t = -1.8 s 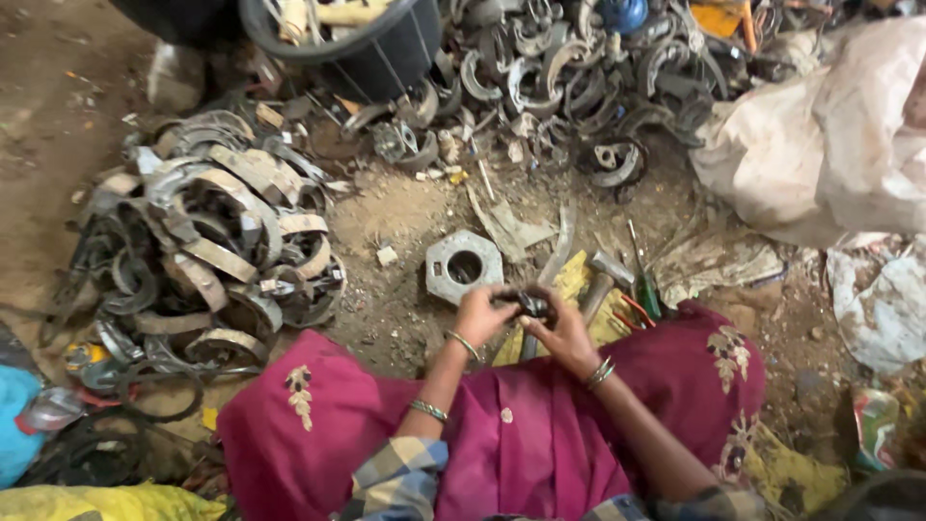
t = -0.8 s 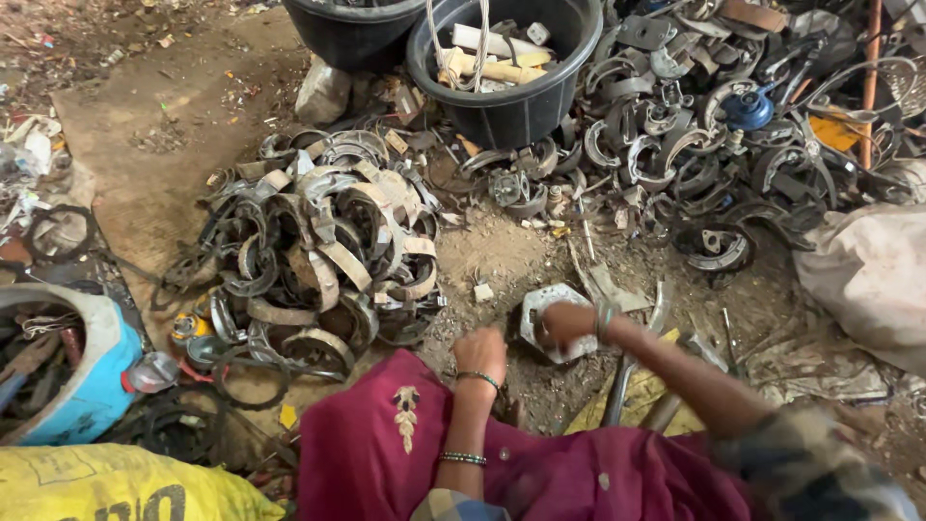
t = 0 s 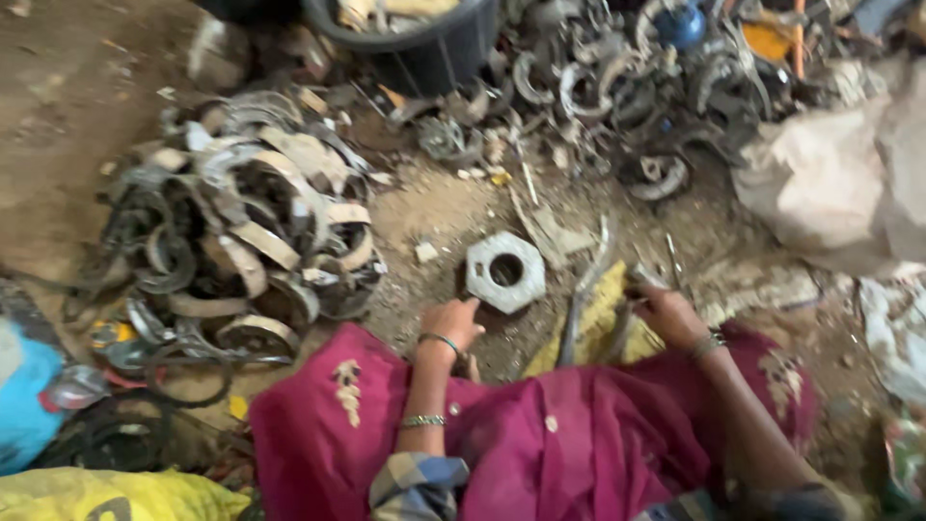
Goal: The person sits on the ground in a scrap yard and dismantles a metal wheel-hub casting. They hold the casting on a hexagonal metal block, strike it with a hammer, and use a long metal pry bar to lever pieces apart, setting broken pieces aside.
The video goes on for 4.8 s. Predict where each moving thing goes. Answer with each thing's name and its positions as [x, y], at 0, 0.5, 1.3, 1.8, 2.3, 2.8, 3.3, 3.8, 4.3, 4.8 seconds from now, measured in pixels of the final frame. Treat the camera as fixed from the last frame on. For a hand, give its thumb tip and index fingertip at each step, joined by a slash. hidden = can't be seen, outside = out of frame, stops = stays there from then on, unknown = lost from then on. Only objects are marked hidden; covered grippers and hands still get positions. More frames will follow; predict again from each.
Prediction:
left hand: [479, 329]/[469, 312] [449, 296]/[435, 304] [470, 311]/[455, 276] [491, 309]/[516, 274] [522, 333]/[526, 302] [528, 343]/[540, 306] [534, 348]/[540, 305] [538, 346]/[544, 309] [504, 314]/[500, 275] [518, 306]/[493, 271]
right hand: [631, 309]/[628, 290] [612, 313]/[609, 300] [609, 325]/[606, 309] [579, 322]/[575, 301] [509, 338]/[521, 322] [520, 342]/[536, 319] [524, 340]/[542, 322] [526, 348]/[539, 332] [557, 344]/[553, 337] [642, 218]/[643, 216]

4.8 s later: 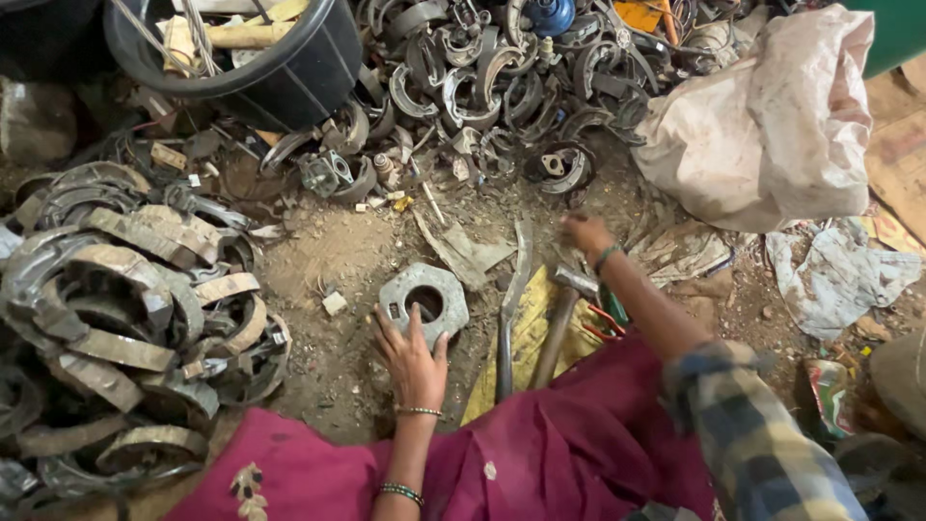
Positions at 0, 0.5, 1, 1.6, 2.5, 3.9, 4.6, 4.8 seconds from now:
thin dark clutch ring: [558, 165] [558, 165] [563, 168] [524, 253] [445, 311] [466, 301] [446, 320] [458, 332]
thin dark clutch ring: hidden hidden hidden hidden [505, 178] [500, 286] [457, 308] [464, 321]
curved silver brake shoe: hidden hidden hidden hidden hidden [554, 300] [417, 378] [417, 378]
left hand: [446, 334]/[413, 303] [455, 334]/[420, 304] [453, 336]/[422, 307] [450, 329]/[427, 300] [441, 325]/[448, 320] [455, 327]/[457, 309] [493, 354]/[480, 341] [487, 365]/[484, 347]
right hand: [554, 213]/[556, 210] [562, 167]/[572, 164] [567, 172]/[584, 169] [555, 252]/[547, 247] [477, 212]/[488, 178] [537, 301]/[535, 281] [508, 312]/[496, 300] [516, 303]/[492, 307]

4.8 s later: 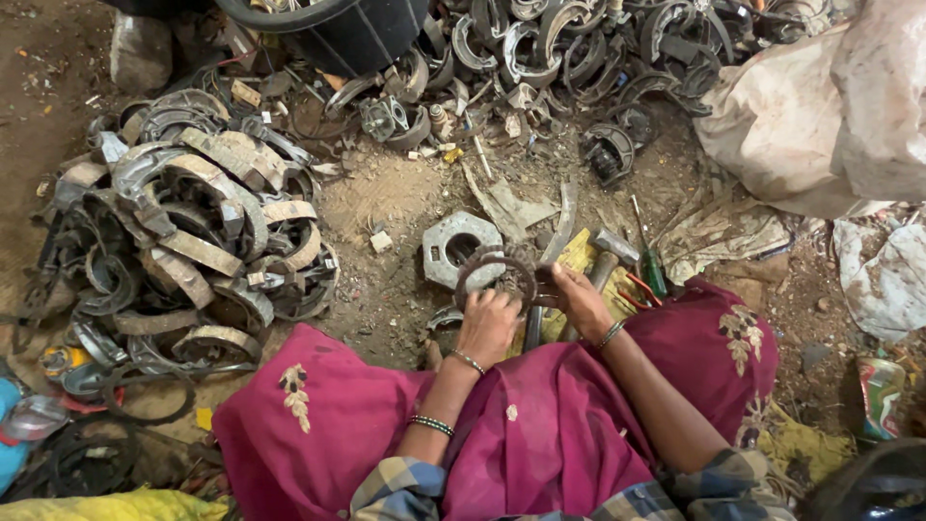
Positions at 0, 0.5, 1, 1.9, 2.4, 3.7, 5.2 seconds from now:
thin dark clutch ring: [493, 285] [500, 276] [502, 264] [130, 385] hidden hidden hidden
thin dark clutch ring: [501, 279] [505, 273] [509, 259] [133, 373] hidden hidden hidden
curved brake shoe with brown lining: [615, 143] [615, 143] [615, 143] [615, 143] [615, 143] [614, 142] [460, 262]
left hand: [519, 322]/[517, 305] [510, 313]/[517, 298] [494, 272]/[465, 256] [113, 382]/[115, 372] [307, 222]/[285, 213] [439, 257]/[434, 250] [455, 275]/[454, 247]
right hand: [554, 264]/[530, 267] [534, 288]/[532, 266] [544, 272]/[543, 248] [566, 241]/[555, 230] [553, 267]/[547, 257] [613, 129]/[637, 110] [522, 296]/[525, 269]

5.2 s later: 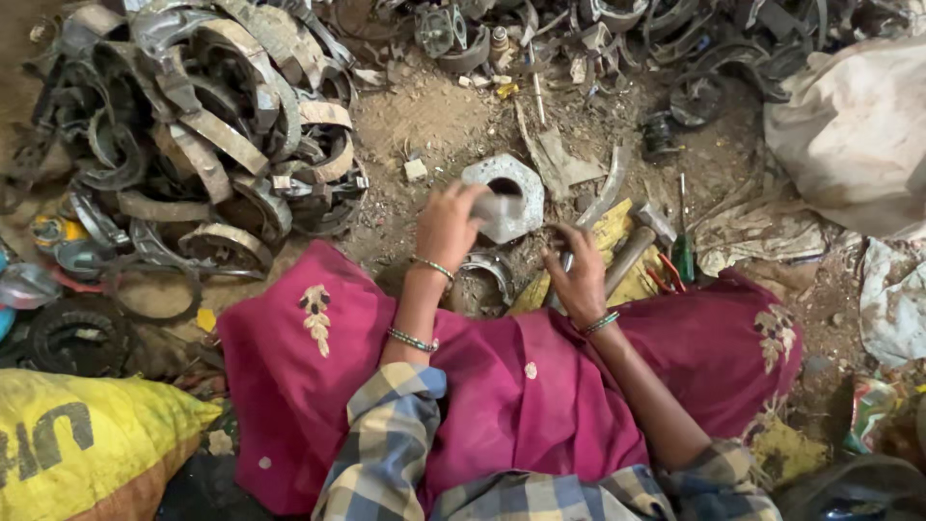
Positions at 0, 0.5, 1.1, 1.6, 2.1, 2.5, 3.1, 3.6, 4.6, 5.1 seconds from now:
wooden-handled hammer: [638, 243] [638, 243] [638, 243] [638, 243] [637, 249] [645, 247] [645, 238] [560, 217] [675, 171] [564, 196]
curved brake shoe with brown lining: [492, 207] [450, 154] [440, 180] stops
curved silver brake shoe: [491, 266] [486, 262] [498, 255] [535, 219] [518, 192] stops
left hand: [479, 220]/[484, 190] [455, 165]/[429, 138] [495, 215]/[483, 199] [528, 241]/[522, 213] [505, 245]/[506, 213] [500, 245]/[501, 217] [508, 245]/[509, 219] [500, 242]/[509, 221] [507, 244]/[511, 218] [494, 230]/[508, 219]
right hand: [544, 255]/[553, 228] [500, 284]/[512, 252] [513, 270]/[513, 247] [608, 242]/[634, 211] [613, 239]/[615, 244] [614, 231]/[614, 239] [611, 248]/[616, 240] [553, 252]/[576, 215] [614, 221]/[668, 190] [546, 236]/[569, 221]

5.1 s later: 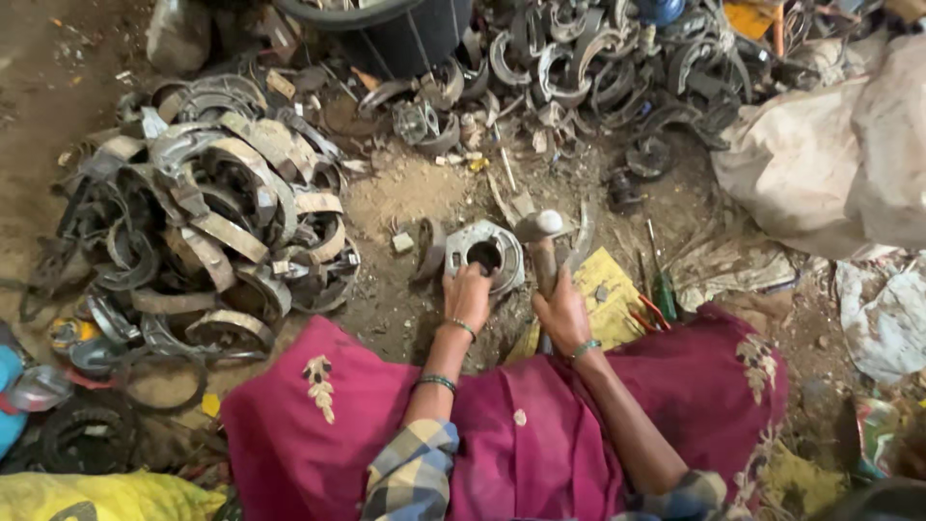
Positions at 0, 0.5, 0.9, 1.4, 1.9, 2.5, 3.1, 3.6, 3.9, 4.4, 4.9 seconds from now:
wooden-handled hammer: [543, 253] [637, 229] [655, 219] [551, 249] [687, 222] [771, 216] [677, 217] [552, 260] [691, 221] [553, 262] [693, 235]
left hand: [485, 289]/[497, 278] [500, 300]/[499, 276] [500, 296]/[499, 272] [488, 294]/[498, 275] [503, 296]/[500, 271] [493, 293]/[497, 268] [499, 294]/[498, 267] [488, 288]/[493, 265] [488, 288]/[495, 262] [492, 292]/[490, 265] [500, 290]/[495, 263]
right hand: [534, 291]/[554, 274] [583, 248]/[607, 232] [605, 257]/[648, 231] [541, 285]/[560, 265] [613, 237]/[650, 221] [672, 227]/[742, 215] [619, 254]/[655, 240] [538, 300]/[560, 286] [630, 248]/[672, 229] [542, 305]/[561, 288] [616, 255]/[653, 240]

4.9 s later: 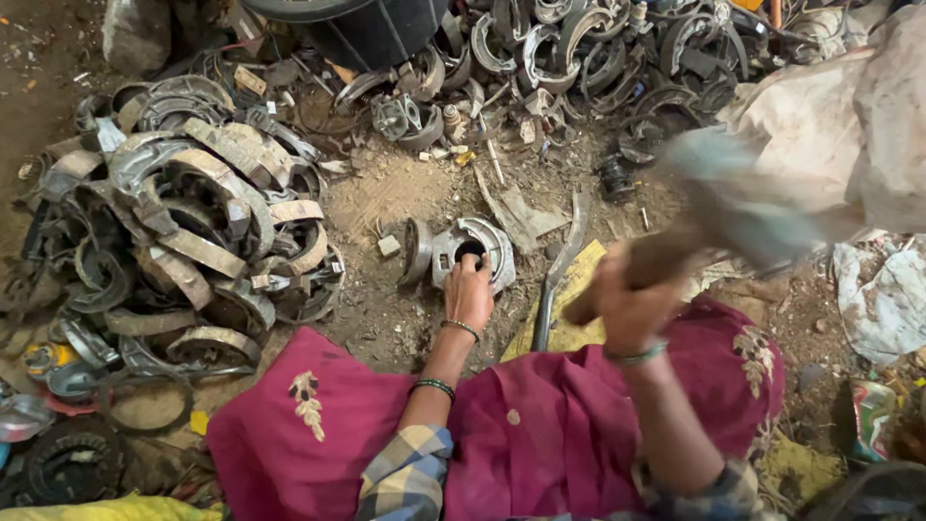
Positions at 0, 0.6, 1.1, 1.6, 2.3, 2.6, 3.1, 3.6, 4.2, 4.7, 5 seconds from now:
wooden-handled hammer: [692, 232] [646, 239] [541, 263] [708, 233] [695, 233] [530, 268] [780, 241] [565, 262] [553, 265] [710, 257] [534, 255]
left hand: [494, 284]/[488, 257] [495, 281]/[488, 250] [480, 274]/[478, 245] [496, 280]/[489, 248] [495, 274]/[491, 245] [486, 256]/[487, 245] [493, 267]/[490, 235] [496, 268]/[496, 237] [495, 257]/[495, 248] [491, 271]/[485, 244] [485, 250]/[484, 258]
right hand: [612, 252]/[649, 235] [595, 273]/[628, 255] [534, 308]/[550, 286] [627, 267]/[671, 250] [628, 266]/[668, 250] [544, 310]/[559, 280] [669, 260]/[730, 240] [562, 308]/[578, 288] [547, 308]/[568, 279] [631, 281]/[672, 264] [537, 296]/[559, 278]

